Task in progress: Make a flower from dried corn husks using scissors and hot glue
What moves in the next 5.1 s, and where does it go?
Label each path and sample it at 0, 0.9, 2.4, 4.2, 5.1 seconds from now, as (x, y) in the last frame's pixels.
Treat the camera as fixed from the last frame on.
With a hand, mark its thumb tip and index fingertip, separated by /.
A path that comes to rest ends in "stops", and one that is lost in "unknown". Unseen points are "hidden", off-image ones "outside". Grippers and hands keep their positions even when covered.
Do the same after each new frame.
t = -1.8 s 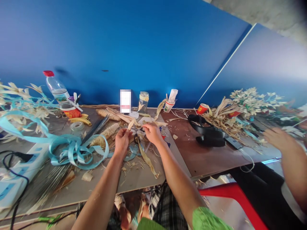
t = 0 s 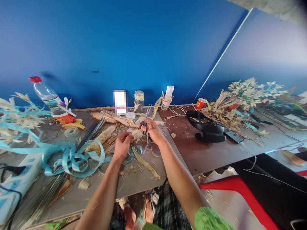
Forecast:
pale corn husk petal strip: (136, 133) (130, 130) (126, 132) (124, 132) (120, 129)
black-handled scissors: (146, 123) (142, 124) (136, 131) (136, 133) (136, 130)
left hand: (132, 135)/(133, 137) (124, 129)/(122, 131) (117, 129)/(117, 131) (117, 129)/(117, 131) (114, 130)/(114, 132)
right hand: (141, 127)/(142, 121) (139, 132)/(139, 126) (138, 141)/(136, 137) (141, 140)/(137, 138) (140, 138)/(138, 134)

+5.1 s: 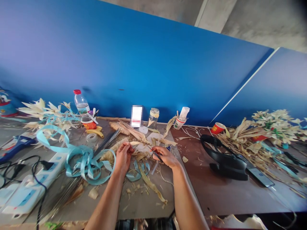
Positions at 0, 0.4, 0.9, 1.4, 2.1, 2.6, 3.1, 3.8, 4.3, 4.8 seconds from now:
right hand: (152, 157)/(150, 152) (153, 160)/(150, 156) (153, 163)/(151, 158) (153, 163)/(150, 159) stops

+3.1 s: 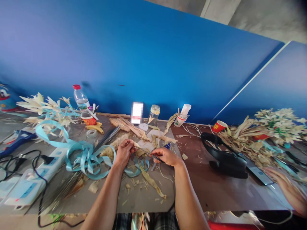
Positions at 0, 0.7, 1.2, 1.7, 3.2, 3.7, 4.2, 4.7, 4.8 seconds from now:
pale corn husk petal strip: (136, 144) (133, 142) (134, 142) (136, 143) (135, 141) (137, 139) (139, 140) (141, 141) (141, 141)
black-handled scissors: (151, 154) (151, 153) (150, 153) (151, 154) (154, 146) (161, 136) (157, 139) (162, 139) (163, 140)
right hand: (152, 161)/(149, 158) (152, 160)/(149, 156) (152, 159)/(149, 155) (152, 159)/(148, 156) (153, 151)/(152, 146) (161, 142)/(163, 136) (159, 143)/(159, 138) stops

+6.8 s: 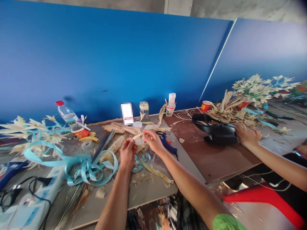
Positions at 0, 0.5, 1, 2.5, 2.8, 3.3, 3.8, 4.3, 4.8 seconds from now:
pale corn husk petal strip: (137, 136) (146, 135) (146, 135) (150, 132) stops
left hand: (135, 140)/(133, 140) (132, 140)/(133, 143) (129, 141)/(130, 141) (145, 150)/(146, 148) (143, 147)/(146, 143) (143, 145)/(144, 145) (140, 145)/(142, 143) (138, 145)/(141, 142) (133, 143)/(135, 142)
right hand: (144, 136)/(143, 132) (148, 134)/(148, 135) (148, 133)/(148, 134) (152, 130)/(152, 131) stops

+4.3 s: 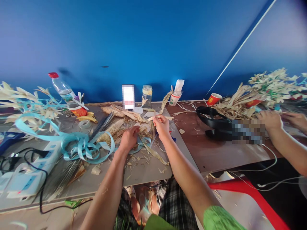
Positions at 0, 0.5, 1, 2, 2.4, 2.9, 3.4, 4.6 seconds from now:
pale corn husk petal strip: (151, 118) (151, 119) (150, 119) (149, 121) (147, 123) (145, 125) stops
small corn husk piece: hidden hidden (136, 127) (141, 126) stops
left hand: (136, 130)/(139, 128) (131, 128)/(133, 128) (129, 133)/(133, 131) (138, 126)/(138, 124) (143, 128)/(140, 129) (143, 129)/(142, 125) (144, 129)/(143, 128) (143, 128)/(142, 130)
right hand: (154, 117)/(154, 120) (153, 117)/(153, 119) (153, 117)/(153, 119) (151, 118)/(151, 120) (149, 120)/(150, 123) (148, 120)/(148, 124) (146, 121)/(147, 125) (144, 122)/(145, 128)

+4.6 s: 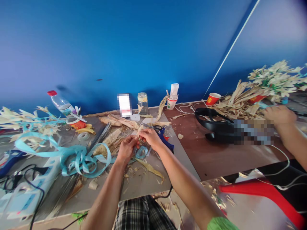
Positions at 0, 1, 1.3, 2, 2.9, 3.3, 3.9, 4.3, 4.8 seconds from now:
pale corn husk petal strip: (139, 132) (126, 130) (130, 130) (130, 130) (136, 134) stops
left hand: (138, 138)/(138, 140) (127, 135)/(127, 135) (129, 135)/(130, 136) (129, 136)/(130, 137) (135, 138)/(135, 139) stops
right hand: (138, 132)/(140, 138) (139, 143)/(136, 145) (138, 146)/(137, 148) (138, 140)/(136, 141) (139, 135)/(138, 136) (141, 135)/(140, 136) (139, 136)/(138, 135) stops

